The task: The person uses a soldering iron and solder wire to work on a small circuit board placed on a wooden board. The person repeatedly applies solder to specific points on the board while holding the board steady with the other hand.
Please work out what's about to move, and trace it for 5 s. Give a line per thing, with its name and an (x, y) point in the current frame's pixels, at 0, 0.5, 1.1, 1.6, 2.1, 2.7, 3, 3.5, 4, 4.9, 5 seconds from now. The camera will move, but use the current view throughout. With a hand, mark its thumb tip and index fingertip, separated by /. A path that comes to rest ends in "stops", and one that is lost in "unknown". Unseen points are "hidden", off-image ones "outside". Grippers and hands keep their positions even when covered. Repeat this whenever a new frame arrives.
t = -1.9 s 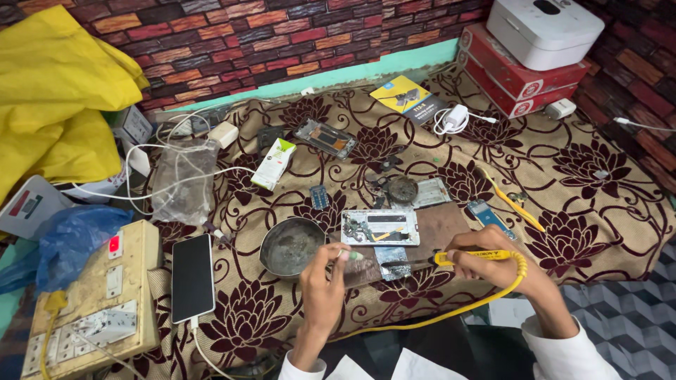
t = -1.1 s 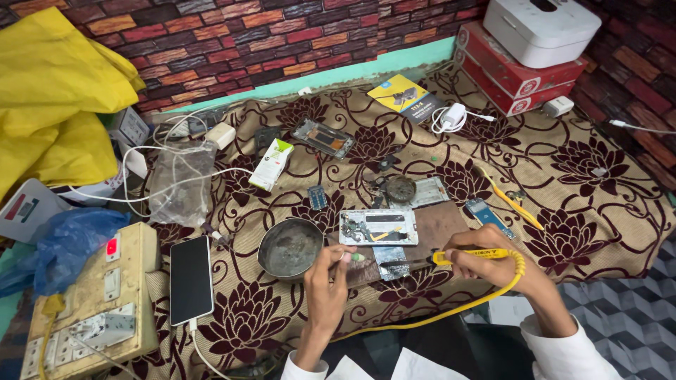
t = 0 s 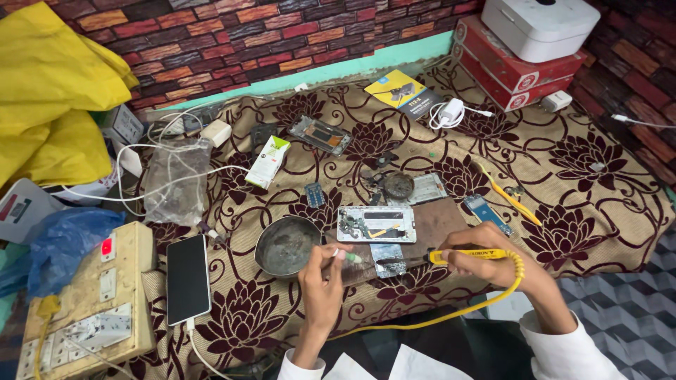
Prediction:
solder wire tube with green cap: (346, 256) (347, 256) (348, 257) (348, 257) (349, 257) (348, 258) (351, 257) (351, 257) (360, 254) (364, 250) (365, 251)
left hand: (342, 252)/(339, 258) (345, 253)/(341, 253) (346, 253)/(342, 252) (346, 254)/(343, 252) (347, 254)/(344, 252) (347, 255)/(344, 252) (348, 255)/(345, 253) (349, 255)/(347, 253) (356, 253)/(355, 253) (363, 251)/(357, 250) (363, 251)/(358, 249)

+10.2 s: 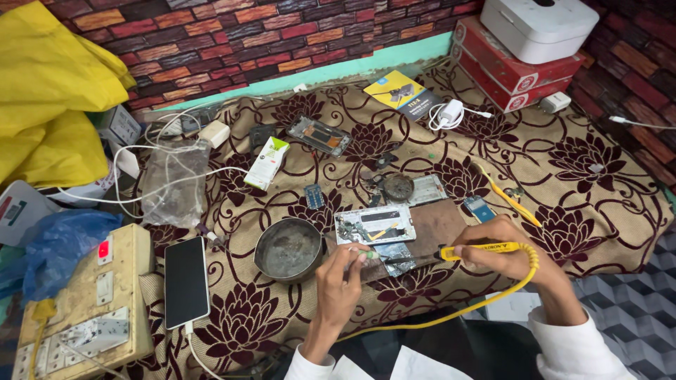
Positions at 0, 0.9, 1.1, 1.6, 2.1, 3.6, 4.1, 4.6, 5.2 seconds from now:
yellow soldering iron: (462, 251) (459, 249) (462, 247) (466, 248) (464, 253) (466, 252) (465, 254) (464, 251) (441, 237)
right hand: (462, 253)/(455, 252) (462, 248)/(459, 256) (464, 243)/(465, 254) (469, 251)/(462, 253) (467, 259)/(458, 255) (470, 263)/(457, 253) (468, 264)/(455, 254) (467, 259)/(455, 250) (437, 239)/(430, 232)

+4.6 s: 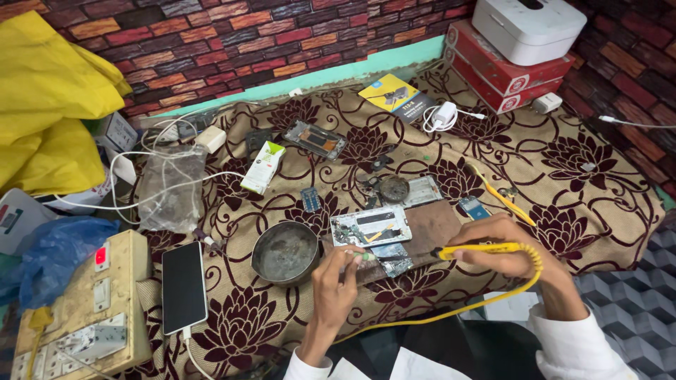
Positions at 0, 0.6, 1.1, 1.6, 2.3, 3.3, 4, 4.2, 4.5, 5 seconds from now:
yellow soldering iron: (459, 251) (437, 238) (437, 239) (471, 247) (463, 251) (460, 260) (461, 256) (459, 260) stops
right hand: (463, 259)/(451, 250) (433, 239)/(426, 233) (435, 240)/(426, 233) (476, 253)/(465, 247) (462, 249)/(463, 261) (455, 263)/(451, 259) (454, 252)/(457, 259) (453, 263)/(450, 256) (454, 261)/(453, 256) (453, 269)/(448, 260)

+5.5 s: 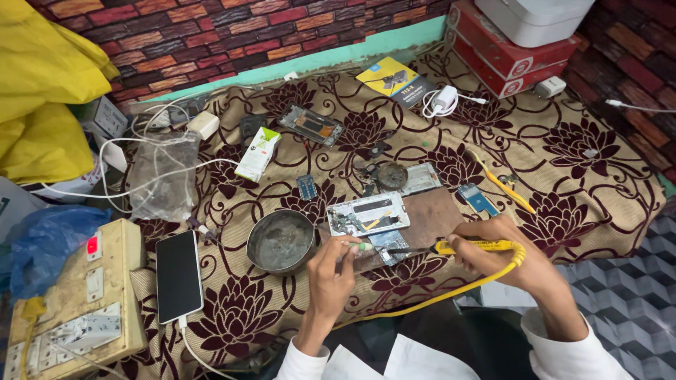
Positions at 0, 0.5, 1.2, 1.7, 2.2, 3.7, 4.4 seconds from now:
right hand: (455, 241)/(465, 257) (454, 256)/(447, 241) (452, 238)/(452, 243) (457, 246)/(448, 239) (459, 250)/(452, 242) (454, 244)/(461, 247) (459, 238)/(470, 249)

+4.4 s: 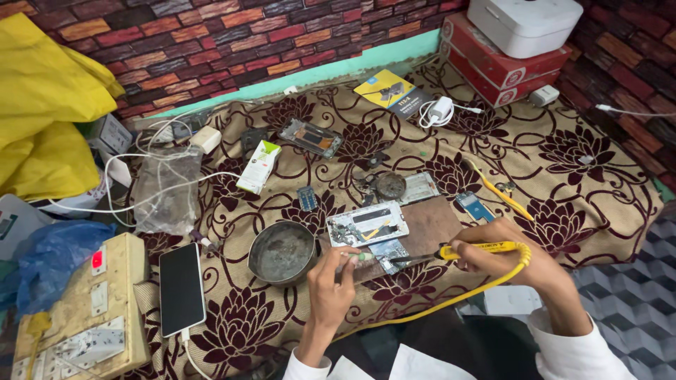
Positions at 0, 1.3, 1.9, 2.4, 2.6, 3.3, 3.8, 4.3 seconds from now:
right hand: (458, 246)/(469, 256) (458, 257)/(448, 248) (457, 256)/(445, 250) (448, 260)/(443, 252) (449, 255)/(459, 257) (447, 262)/(441, 252) (451, 262)/(444, 254) (451, 264)/(444, 257)

